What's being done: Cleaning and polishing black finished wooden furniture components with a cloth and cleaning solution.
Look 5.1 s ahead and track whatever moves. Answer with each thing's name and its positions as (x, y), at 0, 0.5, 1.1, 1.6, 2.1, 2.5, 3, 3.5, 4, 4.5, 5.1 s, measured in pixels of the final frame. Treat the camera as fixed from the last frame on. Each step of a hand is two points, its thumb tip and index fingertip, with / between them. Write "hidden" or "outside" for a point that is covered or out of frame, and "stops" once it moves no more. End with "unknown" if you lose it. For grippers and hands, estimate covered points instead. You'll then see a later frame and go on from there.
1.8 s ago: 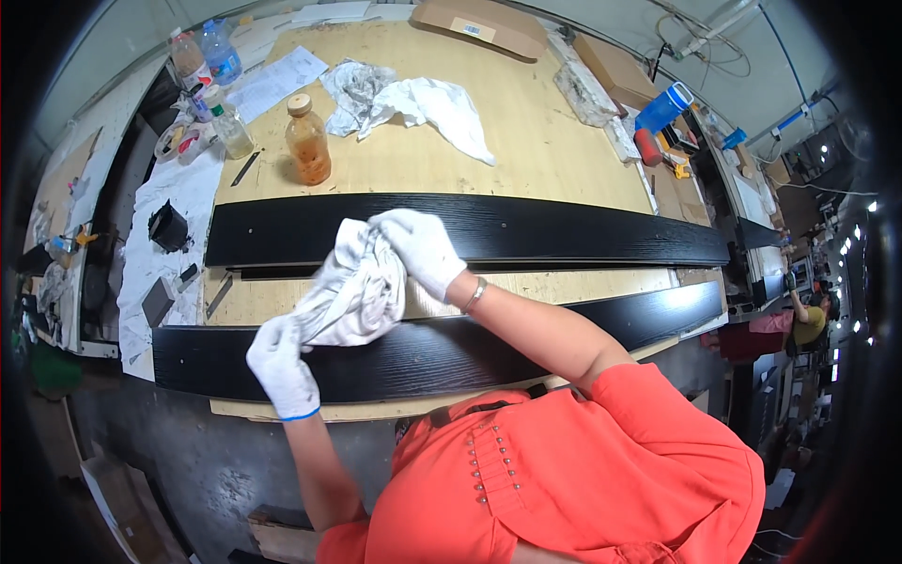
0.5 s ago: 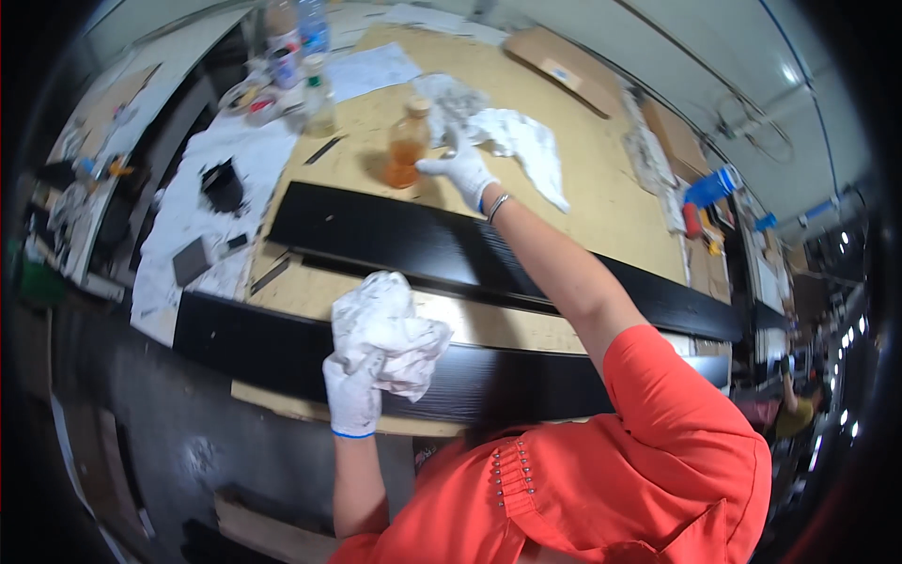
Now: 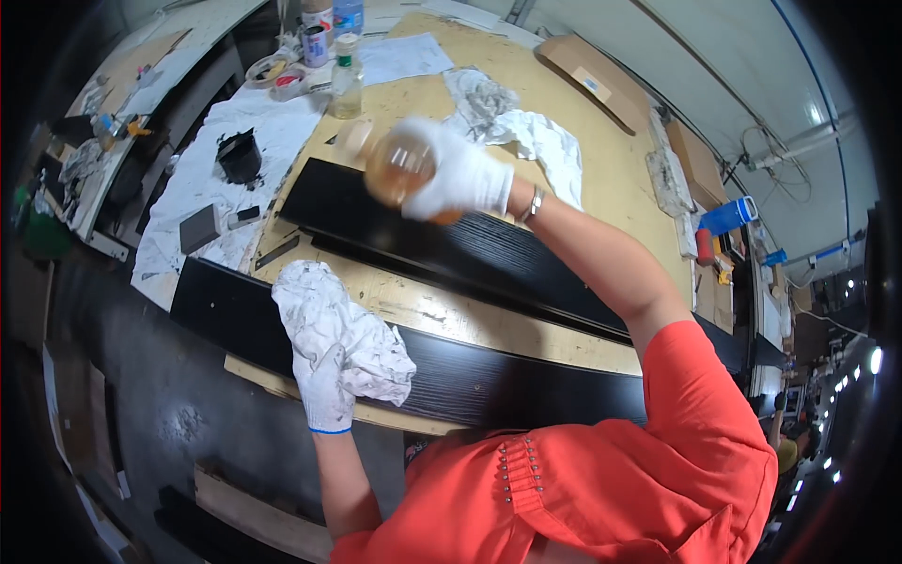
stained white wiping cloth: (352, 331) (376, 334) (378, 341) (288, 295) (183, 293) (184, 278) (364, 368) (471, 378) (581, 388) (600, 385) (659, 382)
plastic bottle of amber liquid: (395, 169) (439, 245) (431, 258) (450, 134) (439, 139) stops
left hand: (341, 346)/(309, 306) (336, 332)/(341, 300) (339, 349)/(344, 314) (304, 336)/(299, 302) (197, 319)/(188, 294) (202, 306)/(188, 284) (402, 377)/(398, 350) (528, 427)/(533, 381) (595, 425)/(597, 401) (603, 403)/(622, 367) (645, 430)/(666, 400)
right hand: (407, 206)/(393, 149) (438, 262)/(420, 235) (443, 268)/(425, 242) (438, 147)/(464, 110) (427, 381)/(421, 336) (436, 376)/(434, 338) (439, 346)/(445, 342) (564, 364)/(565, 368) (656, 380)/(653, 381) (651, 383)/(642, 390) (660, 418)/(670, 404)

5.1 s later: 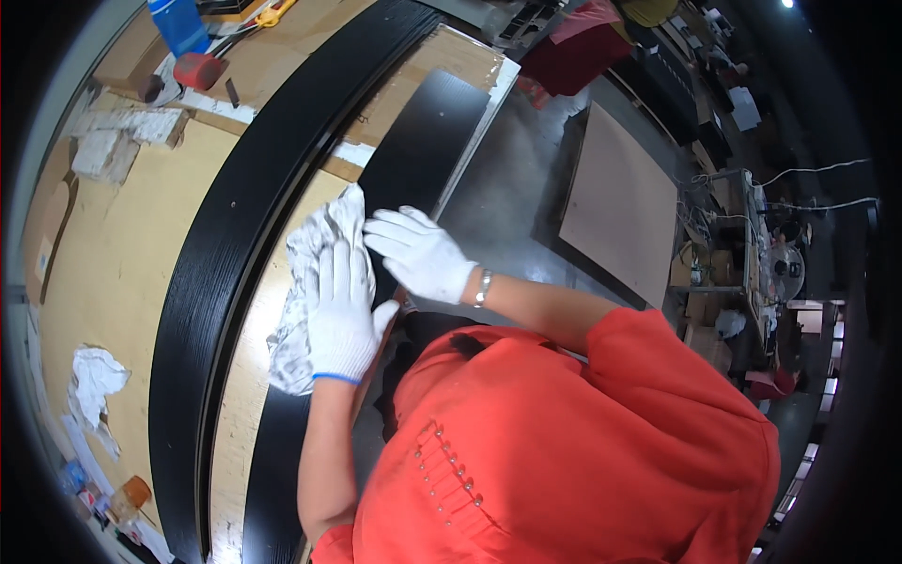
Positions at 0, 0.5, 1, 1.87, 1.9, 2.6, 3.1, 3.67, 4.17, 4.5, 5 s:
stained white wiping cloth: (310, 275) (339, 228) (348, 212) (430, 109) (428, 109) (426, 138) (386, 228) (319, 292) (419, 115) (424, 117) (412, 81)
left hand: (390, 307)/(354, 254) (404, 258)/(380, 202) (398, 202)/(351, 176) (467, 127)/(465, 109) (472, 123)/(470, 106) (460, 156)/(462, 130) (409, 227)/(400, 218) (331, 301)/(323, 290) (460, 128)/(463, 112) (466, 137)/(470, 120) (457, 75)/(459, 71)
right hand: (389, 263)/(370, 238) (453, 203)/(432, 188) (471, 115)/(464, 107) (468, 125)/(456, 127) (466, 127)/(454, 129) (478, 104)/(471, 111) (451, 87)/(441, 75) (440, 92)/(423, 84) (488, 81)/(474, 83) (524, 98)/(514, 98) (471, 128)/(461, 126)

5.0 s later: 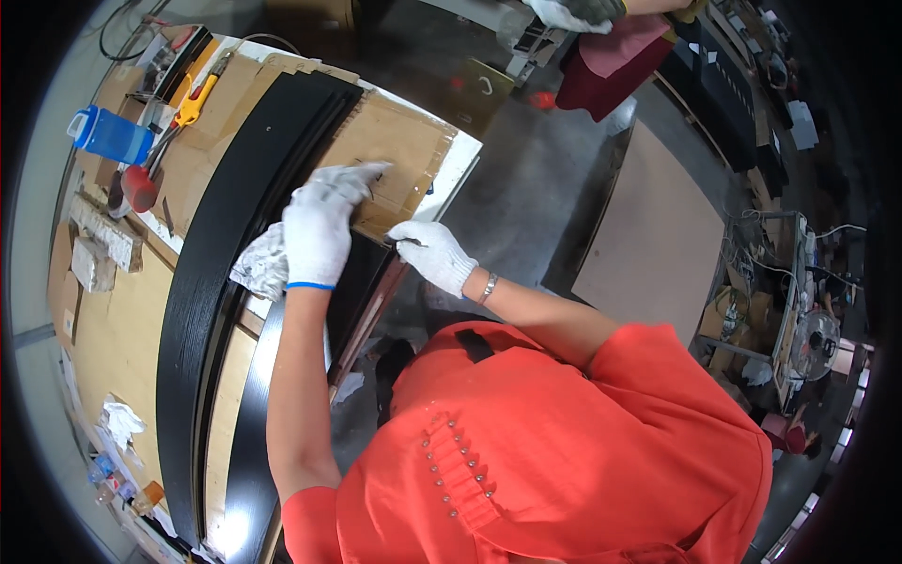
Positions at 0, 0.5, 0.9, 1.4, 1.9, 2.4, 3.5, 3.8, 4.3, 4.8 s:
stained white wiping cloth: (289, 233) (254, 511) (257, 509) (247, 508) (243, 553) (231, 557) outside outside outside outside
small gray sanding block: hidden hidden hidden hidden hidden hidden hidden hidden outside (221, 563)
left hand: (355, 199)/(361, 189) (252, 489)/(242, 485) (275, 489)/(259, 485) (265, 519)/(254, 521) (259, 557)/(252, 552) (235, 554)/(233, 546) outside outside outside outside
right hand: (398, 246)/(390, 240) (422, 183)/(412, 173) (279, 364)/(267, 346) (264, 363)/(262, 350) (238, 458)/(240, 445) (242, 449)/(242, 440) (205, 543)/(203, 542) (202, 540)/(199, 538) outside outside

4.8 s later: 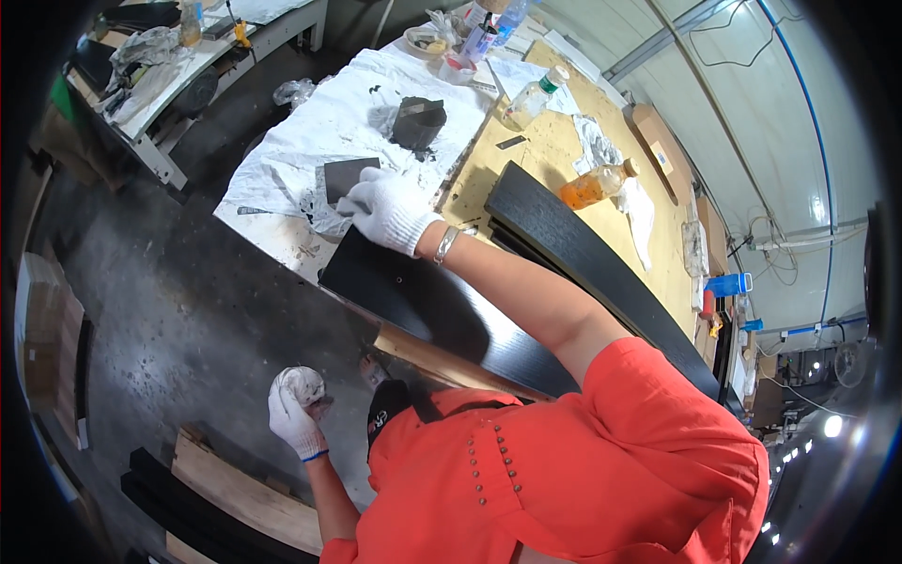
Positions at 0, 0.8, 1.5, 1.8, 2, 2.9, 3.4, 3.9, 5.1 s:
stained white wiping cloth: (300, 388) (290, 349) (308, 300) (328, 249) (280, 258) (255, 272) (258, 252) (275, 224) (541, 322)
small gray sanding block: (348, 209) (335, 228) (443, 248) (430, 245) (426, 242) (406, 243) (375, 225) (385, 231) (650, 390)
left hand: (283, 386)/(284, 373) (257, 339)/(245, 320) (316, 249)/(314, 240) (337, 265)/(339, 243) (283, 237)/(282, 226) (247, 245)/(254, 232) (250, 229)/(260, 215) (271, 196)/(283, 181) (546, 327)/(556, 293)
right hand: (347, 221)/(340, 224) (342, 238)/(336, 237) (437, 251)/(440, 243) (422, 252)/(428, 240) (421, 250)/(427, 237) (392, 238)/(400, 240) (377, 229)/(387, 228) (395, 248)/(397, 244) (648, 391)/(644, 388)

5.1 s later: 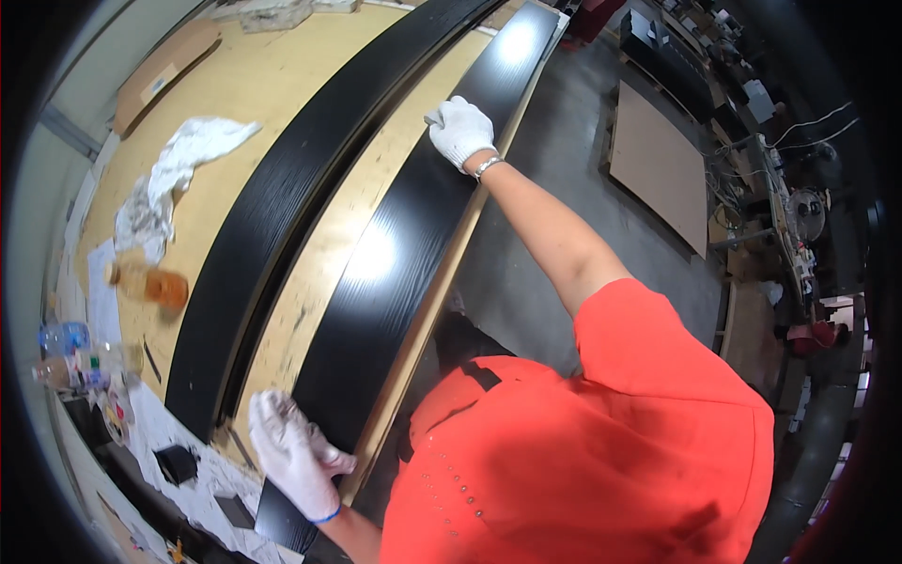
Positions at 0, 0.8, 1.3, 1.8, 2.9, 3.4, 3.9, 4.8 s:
stained white wiping cloth: (289, 423) (319, 345) (340, 283) (450, 97) (462, 79) stops
small gray sanding block: (434, 118) (416, 122) (446, 76) (494, 20) (525, 17) (562, 29) (548, 31) (540, 47)
left hand: (293, 419)/(257, 393) (343, 313)/(318, 289) (354, 260)/(337, 233) (468, 80)/(455, 64) (465, 75)/(453, 70) (462, 74)/(448, 72) (460, 71)/(443, 71) (462, 70)/(450, 65)
right hand: (434, 123)/(430, 126) (431, 120)/(423, 123) (461, 82)/(451, 85) (499, 25)/(497, 28) (528, 21)/(522, 19) (559, 29)/(557, 27) (549, 35)/(547, 32) (540, 51)/(539, 45)

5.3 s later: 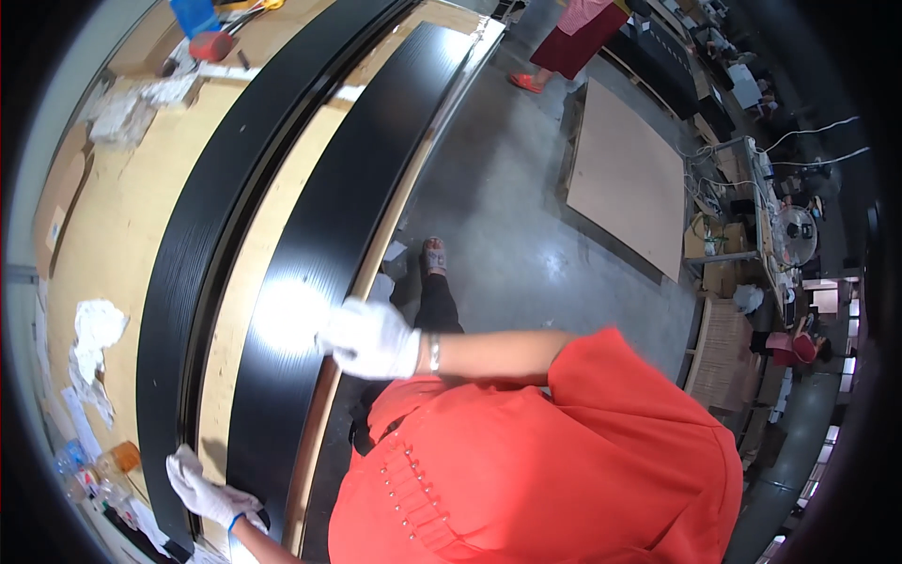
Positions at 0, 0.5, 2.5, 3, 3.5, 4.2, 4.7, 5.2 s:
stained white wiping cloth: (204, 479) (240, 534) outside outside (261, 526) (265, 423) (254, 511) outside
small gray sanding block: (333, 345) (305, 408) hidden (307, 531) (359, 500) (267, 370) (262, 369) (246, 367)
left hand: (181, 465)/(172, 456) (217, 497)/(208, 491) outside outside (296, 539)/(272, 529) (305, 466)/(272, 443) (260, 526)/(249, 520) outside
right hand: (343, 326)/(336, 329) (315, 404)/(305, 405) outside (305, 529)/(303, 530) (355, 505)/(356, 495) (275, 379)/(264, 366) (261, 372)/(258, 368) (250, 373)/(247, 366)

